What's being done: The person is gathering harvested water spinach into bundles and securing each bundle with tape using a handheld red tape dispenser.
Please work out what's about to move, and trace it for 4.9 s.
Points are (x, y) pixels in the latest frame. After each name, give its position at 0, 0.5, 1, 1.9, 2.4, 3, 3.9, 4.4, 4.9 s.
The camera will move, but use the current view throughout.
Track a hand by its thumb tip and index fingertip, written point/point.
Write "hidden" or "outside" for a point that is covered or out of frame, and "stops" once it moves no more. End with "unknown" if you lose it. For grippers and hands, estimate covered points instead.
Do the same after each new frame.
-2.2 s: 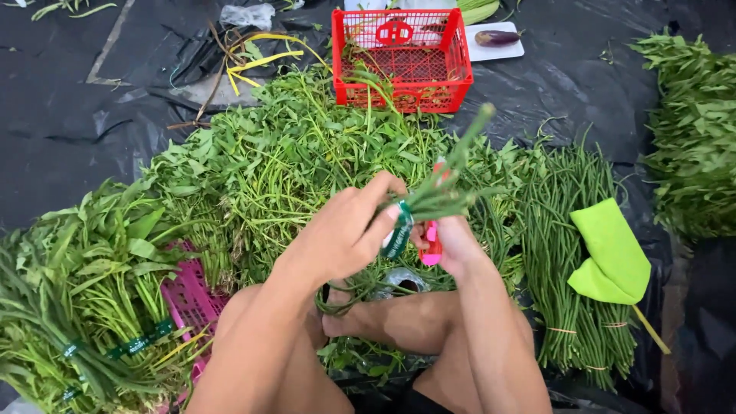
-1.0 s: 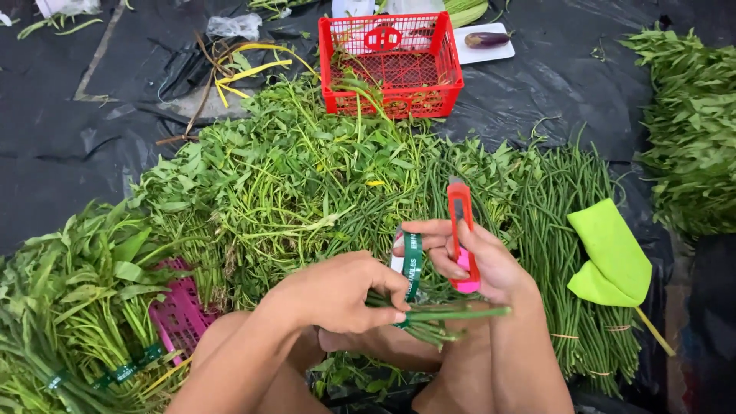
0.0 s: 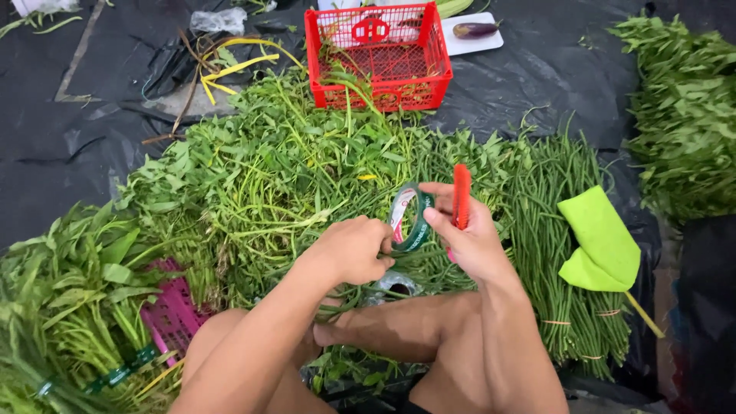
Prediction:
taped bundle of long beans: (345, 294) (338, 258) (341, 232) (340, 222) (320, 210) (350, 149) (365, 168) (374, 186) (371, 188)
green tape roll: (411, 217) (421, 206) (417, 201) (418, 196) (394, 202) (379, 207) (355, 216) (354, 219) (341, 231)
red box cutter: (460, 205) (474, 210) (463, 199) (460, 190) (414, 204) (410, 204) (400, 209) (395, 212) (391, 215)
left hand: (387, 257)/(378, 261) (368, 191)/(360, 178) (377, 173)/(367, 180) (371, 146)/(367, 178) (341, 136)/(342, 164) (337, 162)/(339, 159) (349, 172)/(352, 173) (352, 187)/(354, 188) (358, 191)/(357, 190)
right hand: (426, 214)/(422, 189) (458, 204)/(449, 175) (451, 197)/(437, 194) (447, 187)/(436, 213) (401, 210)/(413, 228) (398, 211)/(408, 224) (398, 218)/(416, 176) (388, 227)/(394, 173) (384, 226)/(388, 171)

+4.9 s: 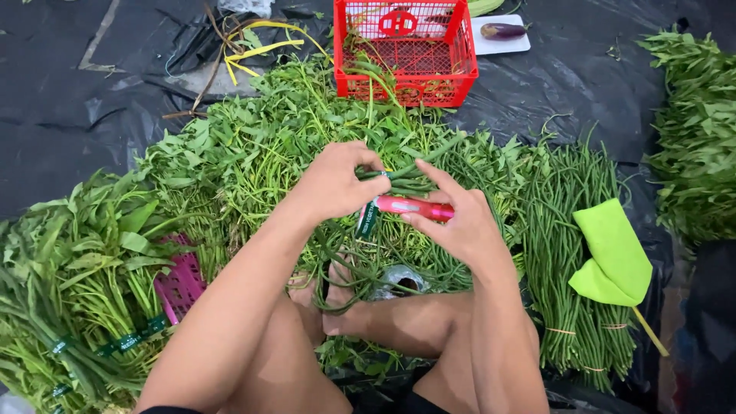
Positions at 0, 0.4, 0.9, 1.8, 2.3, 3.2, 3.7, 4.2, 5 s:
taped bundle of long beans: (397, 179) (399, 183) (395, 181) (387, 172) (374, 171) (352, 189) (337, 177) (370, 200) (437, 204)
green tape roll: (367, 220) (367, 218) (366, 210) (366, 213) (379, 205) (395, 258) stops
red box cutter: (414, 208) (416, 208) (413, 206) (400, 200) (395, 199) (393, 201) (452, 179) (446, 191) (451, 188)
left hand: (384, 181)/(381, 181) (385, 184)/(379, 182) (383, 181)/(377, 179) (376, 175)/(370, 175) (370, 176)/(363, 180) (363, 171)/(358, 180) (354, 145)/(362, 150) (394, 188)/(390, 183) (409, 214)/(439, 214)
right hand: (406, 218)/(415, 163) (411, 215)/(414, 173) (406, 213)/(405, 185) (400, 204)/(395, 184) (395, 204)/(394, 182) (397, 208)/(391, 183) (417, 189)/(425, 173) (403, 190)/(414, 190) (445, 187)/(433, 169)

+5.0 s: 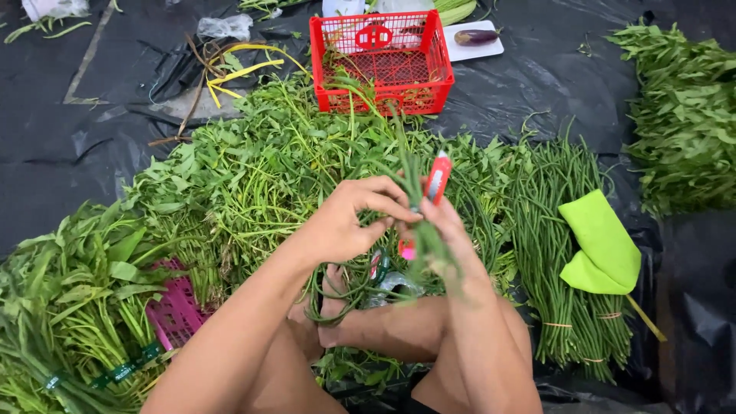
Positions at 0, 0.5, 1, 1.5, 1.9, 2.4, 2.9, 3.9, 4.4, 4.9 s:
taped bundle of long beans: (416, 213) (382, 213) (367, 193) (371, 209) (372, 205) (349, 208) (329, 216) (430, 237) (305, 255) (176, 240)
red box cutter: (430, 195) (411, 221) (411, 217) (399, 220) (401, 216) (394, 233) (400, 256) (455, 278) (337, 271) (189, 276)
left hand: (388, 224)/(416, 223) (364, 147)/(394, 185) (351, 156)/(358, 132) (377, 174)/(378, 179) (372, 163)/(365, 158) (328, 136)/(329, 141) (302, 137)/(292, 126) (339, 243)/(329, 232) (326, 367)/(306, 298) (205, 359)/(157, 274)
right hand: (423, 195)/(413, 178) (393, 265)/(376, 211) (378, 254)/(388, 189) (382, 258)/(383, 197) (368, 253)/(393, 204) (375, 281)/(370, 230) (393, 309)/(379, 255) (438, 282)/(445, 249) (308, 293)/(312, 252) (154, 305)/(156, 275)

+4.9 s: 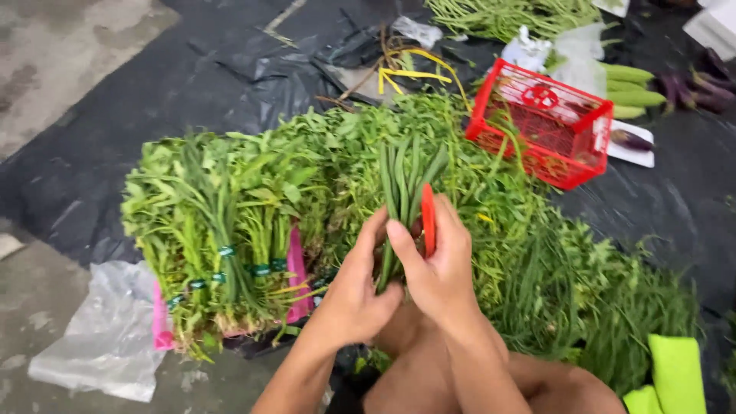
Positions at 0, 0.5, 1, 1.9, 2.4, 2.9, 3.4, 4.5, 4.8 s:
taped bundle of long beans: (403, 190) (216, 121) (223, 214) (228, 200) stops
red box cutter: (428, 221) (231, 199) (244, 262) (594, 333) (515, 297) (446, 255) hidden (533, 239) (611, 201)
loose bunch of long beans with leafy stems: (535, 282) (535, 282) (535, 282) (535, 282) (535, 282) (535, 282) (534, 297) (525, 213) (569, 186)
left hand: (393, 288)/(392, 208) (257, 270)/(214, 182) (251, 294)/(227, 279) (428, 251)/(387, 191) (579, 226)/(557, 170) (496, 211)/(482, 182) (531, 234)/(511, 201) (522, 183)/(490, 201) (498, 195)/(515, 178)
right hand: (394, 230)/(400, 209) (196, 214)/(221, 193) (231, 281)/(247, 256) (595, 311)/(576, 296) (505, 281)/(499, 268) (428, 254)/(434, 261) (424, 252)/(435, 253) (516, 211)/(527, 213) (586, 177)/(585, 175)

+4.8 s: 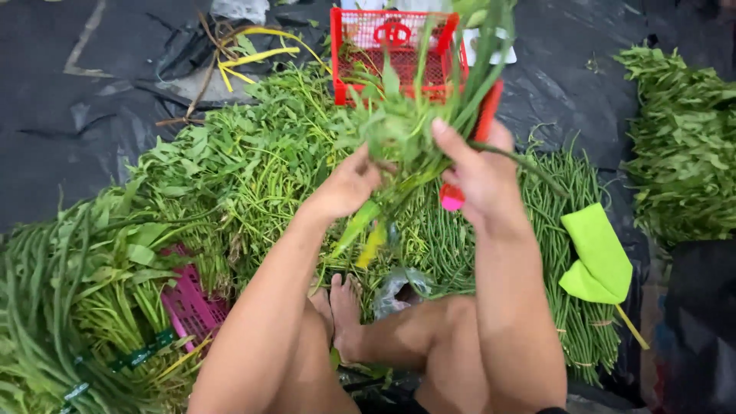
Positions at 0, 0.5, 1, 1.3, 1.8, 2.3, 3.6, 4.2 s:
red box cutter: (471, 144) (459, 167) (471, 191) (476, 190) (481, 187) (470, 186) (456, 192) (455, 192)
loose bunch of long beans with leafy stems: (443, 132) (438, 152) (462, 169) (463, 168) (463, 172) (457, 170) (442, 170) (444, 166)
left hand: (373, 169)/(389, 142) (416, 200)/(398, 177) (432, 183)/(423, 186) (419, 155)/(420, 150) (305, 113)/(290, 106) (347, 142)/(327, 143) (422, 145)/(426, 134) (428, 183)/(412, 144)
right hand: (438, 128)/(441, 123) (442, 125)/(449, 129) (446, 173)/(454, 174) (458, 164)/(464, 170) (467, 156)/(473, 168) (459, 149)/(459, 160) (456, 159)/(445, 163) (446, 163)/(452, 172)

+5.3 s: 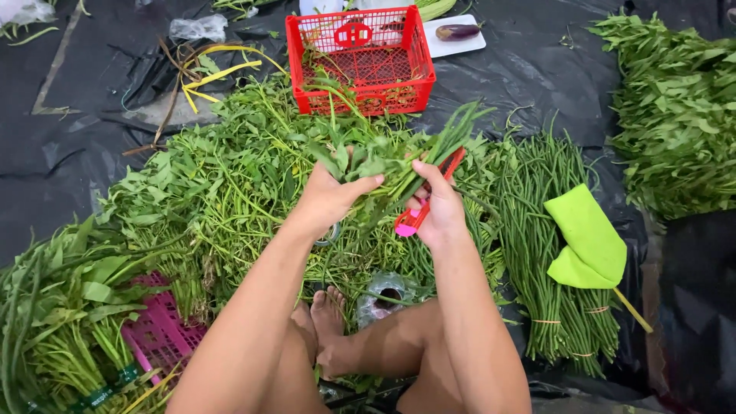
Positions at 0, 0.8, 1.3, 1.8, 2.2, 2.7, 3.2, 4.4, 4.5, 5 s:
red box cutter: (430, 192) (417, 194) (451, 186) (423, 199) (416, 208) (411, 210) (412, 207) (427, 201) (430, 198) (467, 195)
loose bunch of long beans with leafy stems: (412, 175) (399, 176) (442, 169) (413, 173) (398, 185) (392, 183) (396, 177) (383, 171) (383, 171) (326, 161)
left hand: (380, 179)/(373, 161) (375, 218)/(375, 206) (265, 144)/(280, 150) (325, 165)/(324, 181) (387, 174)/(387, 176) (385, 171)/(384, 178) (415, 193)/(393, 179) (415, 192)/(395, 177) (423, 189)/(397, 176) (335, 130)/(339, 145)
right hand: (414, 164)/(423, 164) (373, 185)/(384, 170) (427, 171)/(437, 157) (391, 199)/(394, 187) (374, 214)/(388, 206) (376, 214)/(381, 208) (379, 183)/(389, 174) (406, 172)/(406, 170) (413, 166)/(409, 169) (460, 157)/(456, 167)

